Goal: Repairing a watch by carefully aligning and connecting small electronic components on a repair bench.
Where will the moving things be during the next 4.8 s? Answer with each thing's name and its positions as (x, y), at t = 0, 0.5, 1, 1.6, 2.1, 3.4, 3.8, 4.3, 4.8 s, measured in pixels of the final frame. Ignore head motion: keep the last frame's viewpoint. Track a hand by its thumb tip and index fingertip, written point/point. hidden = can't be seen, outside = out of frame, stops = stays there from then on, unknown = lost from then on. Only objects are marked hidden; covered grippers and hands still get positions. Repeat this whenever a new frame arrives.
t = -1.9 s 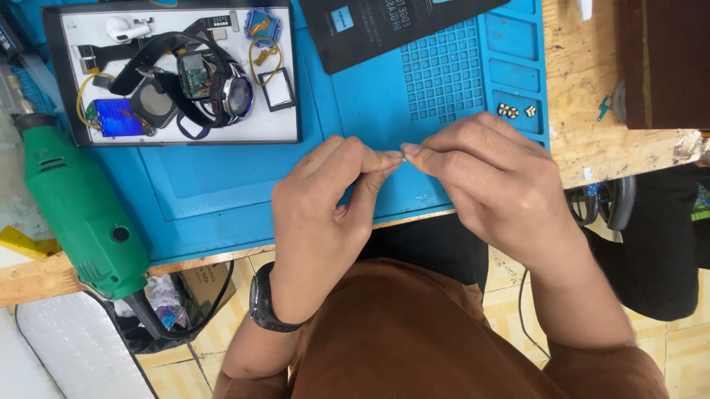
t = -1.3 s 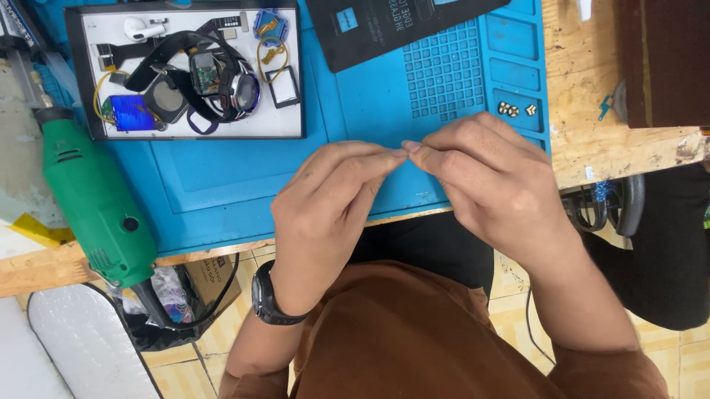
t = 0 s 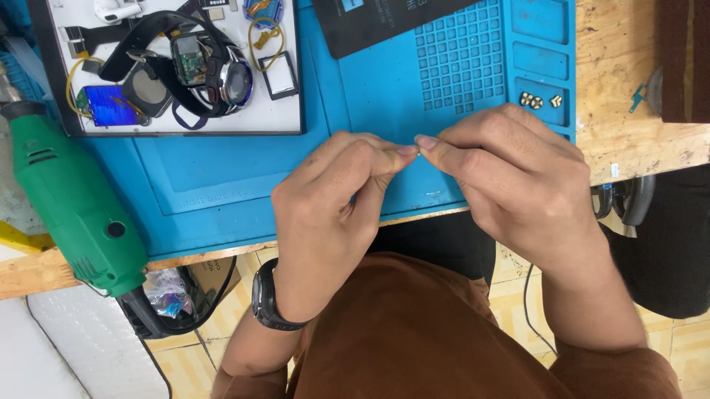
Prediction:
tiny gold connector piece: (418, 152) (416, 151) (418, 152) (418, 151) (417, 150) (419, 151) (420, 153) (400, 157) (390, 157)
left hand: (394, 154)/(405, 169) (392, 155)/(406, 166) (399, 155)/(403, 172) (391, 153)/(399, 169) (391, 154)/(400, 167) (396, 150)/(409, 164) (396, 150)/(409, 165) (375, 164)/(390, 167) (359, 162)/(376, 162)
right hand: (431, 146)/(423, 149) (429, 146)/(424, 150) (430, 148)/(425, 149) (426, 147)/(425, 150) (428, 145)/(421, 150) (438, 143)/(430, 144) (437, 142)/(432, 146) (419, 151)/(407, 152) (400, 153)/(392, 149)

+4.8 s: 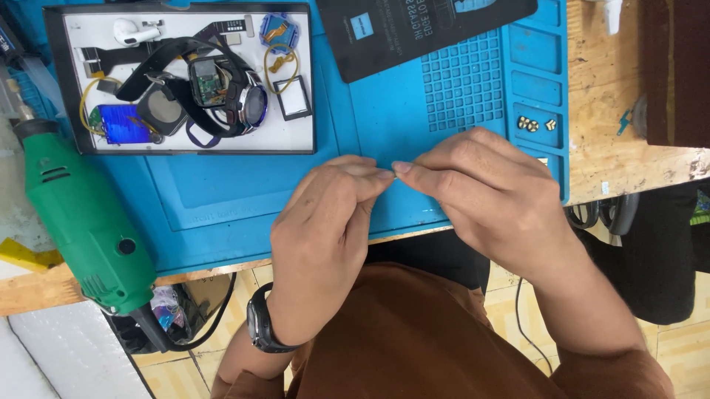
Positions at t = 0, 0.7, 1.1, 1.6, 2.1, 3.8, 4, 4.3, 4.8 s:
small steel razor blade: hidden hidden (404, 177) (403, 177) (422, 173) (422, 141) (426, 142) (431, 147) (431, 147)
tiny gold connector piece: (396, 175) (398, 177) (402, 178) (398, 171) (402, 169) (402, 169) (402, 169) (407, 181) (427, 244)
tiny gold two-pin piece: hidden hidden hidden (398, 181) (405, 204) hidden hidden hidden hidden
left hand: (370, 181)/(387, 182) (375, 183)/(390, 189) (375, 190)/(394, 186) (378, 190)/(392, 180) (362, 204)/(368, 195) (87, 351)/(72, 350) (103, 347)/(88, 362) (253, 359)/(258, 366) (419, 279)/(417, 270)
right hand: (410, 174)/(402, 170) (410, 180)/(404, 174) (415, 174)/(417, 180) (412, 178)/(412, 179) (435, 182)/(438, 183) (436, 174)/(432, 151) (437, 180)/(432, 162) (406, 202)/(404, 190) (430, 266)/(436, 269)

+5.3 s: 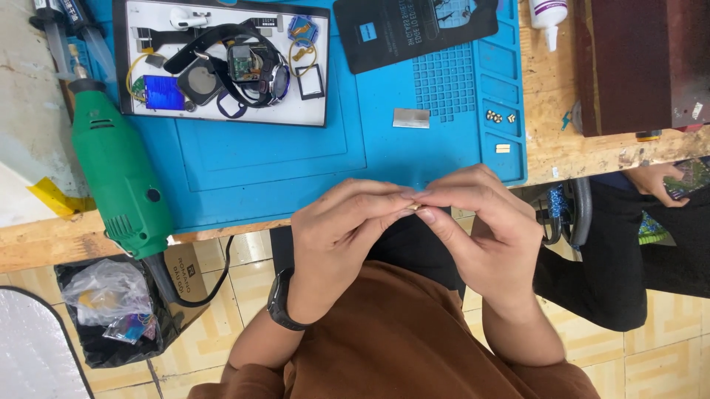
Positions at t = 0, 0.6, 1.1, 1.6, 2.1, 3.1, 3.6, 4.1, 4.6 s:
small steel razor blade: (410, 117) (410, 117) (409, 118) (447, 137) (426, 143) (414, 146) (416, 150) stops
tiny gold connector piece: (414, 206) (400, 169) (399, 161) (409, 148) (407, 149) (412, 151) stops
left hand: (404, 207)/(410, 203) (396, 173)/(404, 163) (400, 160)/(401, 153) (405, 144)/(410, 132) (402, 143)/(414, 112) (401, 142)/(414, 111) (396, 137)/(414, 109) (395, 132)/(412, 104) (396, 133)/(411, 99)
right hand: (419, 207)/(423, 199) (435, 135)/(432, 123) (419, 122)/(421, 94) (456, 141)/(446, 122) (429, 136)/(428, 128) (430, 136)/(419, 131) (436, 132)/(423, 133) (436, 130)/(423, 131) (426, 135)/(426, 131)

